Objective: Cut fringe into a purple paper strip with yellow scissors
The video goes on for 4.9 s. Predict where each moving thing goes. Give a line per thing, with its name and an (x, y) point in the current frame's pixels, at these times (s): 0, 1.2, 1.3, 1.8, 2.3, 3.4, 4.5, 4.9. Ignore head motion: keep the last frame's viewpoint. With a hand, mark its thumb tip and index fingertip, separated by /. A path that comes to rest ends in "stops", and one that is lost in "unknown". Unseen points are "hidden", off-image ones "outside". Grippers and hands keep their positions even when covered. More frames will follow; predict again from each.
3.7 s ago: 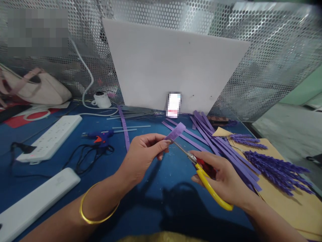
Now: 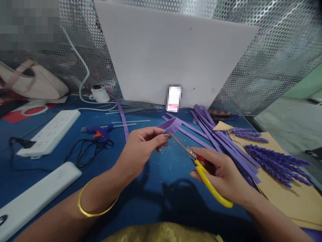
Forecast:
yellow-handled scissors: (199, 165) (197, 165) (197, 164) (195, 180) (193, 184) (196, 180) (196, 173) (195, 173)
purple paper strip: (172, 128) (173, 129) (173, 129) (173, 147) (170, 152) (172, 149) (168, 150) (169, 149)
left hand: (172, 135)/(171, 139) (170, 134)/(170, 141) (170, 134)/(170, 140) (169, 152)/(168, 155) (167, 156)/(166, 159) (168, 159)/(166, 160) (162, 152)/(164, 159) (163, 156)/(163, 156)
right hand: (189, 172)/(184, 154) (188, 171)/(184, 156) (188, 171)/(184, 157) (187, 187)/(183, 174) (185, 192)/(181, 177) (187, 185)/(184, 172) (188, 180)/(185, 169) (188, 180)/(186, 169)

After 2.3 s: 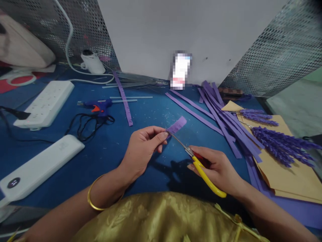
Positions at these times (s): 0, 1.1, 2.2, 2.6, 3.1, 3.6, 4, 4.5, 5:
yellow-handled scissors: (195, 160) (200, 156) (200, 151) (198, 150) (194, 160) stops
left hand: (171, 132)/(169, 136) (172, 135)/(170, 136) (166, 128)/(167, 135) (167, 132)/(166, 133) (169, 135)/(168, 140) stops
right hand: (187, 167)/(183, 153) (190, 161)/(187, 149) (191, 156)/(188, 147) (191, 156)/(188, 146) (187, 166)/(183, 156) (186, 167)/(182, 156) (186, 166)/(184, 150) stops

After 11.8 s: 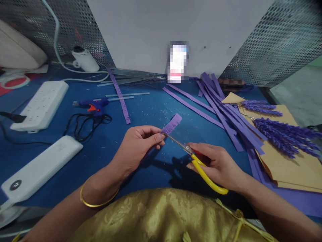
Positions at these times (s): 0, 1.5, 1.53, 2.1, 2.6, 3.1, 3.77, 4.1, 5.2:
right hand: (187, 166)/(183, 151) (186, 165)/(182, 151) (186, 165)/(182, 151) (186, 165)/(183, 148) (186, 165)/(183, 149) (187, 165)/(184, 150) (186, 165)/(183, 152) (186, 165)/(184, 161) (186, 166)/(183, 148)

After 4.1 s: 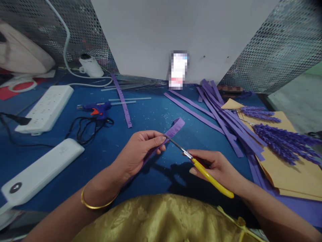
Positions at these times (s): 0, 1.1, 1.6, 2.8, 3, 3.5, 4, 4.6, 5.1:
yellow-handled scissors: (196, 163) (194, 162) (194, 162) (188, 160) (187, 159) stops
right hand: (187, 170)/(184, 166) (187, 171)/(184, 153) (188, 170)/(184, 155) (182, 167)/(182, 163) (180, 166)/(180, 161) (178, 165)/(178, 158) stops

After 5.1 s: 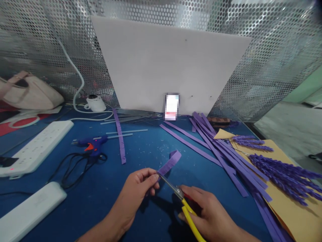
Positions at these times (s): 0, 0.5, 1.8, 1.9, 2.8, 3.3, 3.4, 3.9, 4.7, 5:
yellow-handled scissors: (184, 202) (185, 202) (192, 205) (193, 207) (192, 206) (193, 208) (192, 207) stops
right hand: (180, 213)/(176, 201) (180, 214)/(177, 201) (184, 218)/(186, 215) (184, 220)/(183, 211) (185, 218)/(180, 191) (186, 219)/(180, 193) (186, 218)/(180, 193) (186, 217)/(180, 195) (183, 219)/(184, 212) (183, 221)/(181, 208)

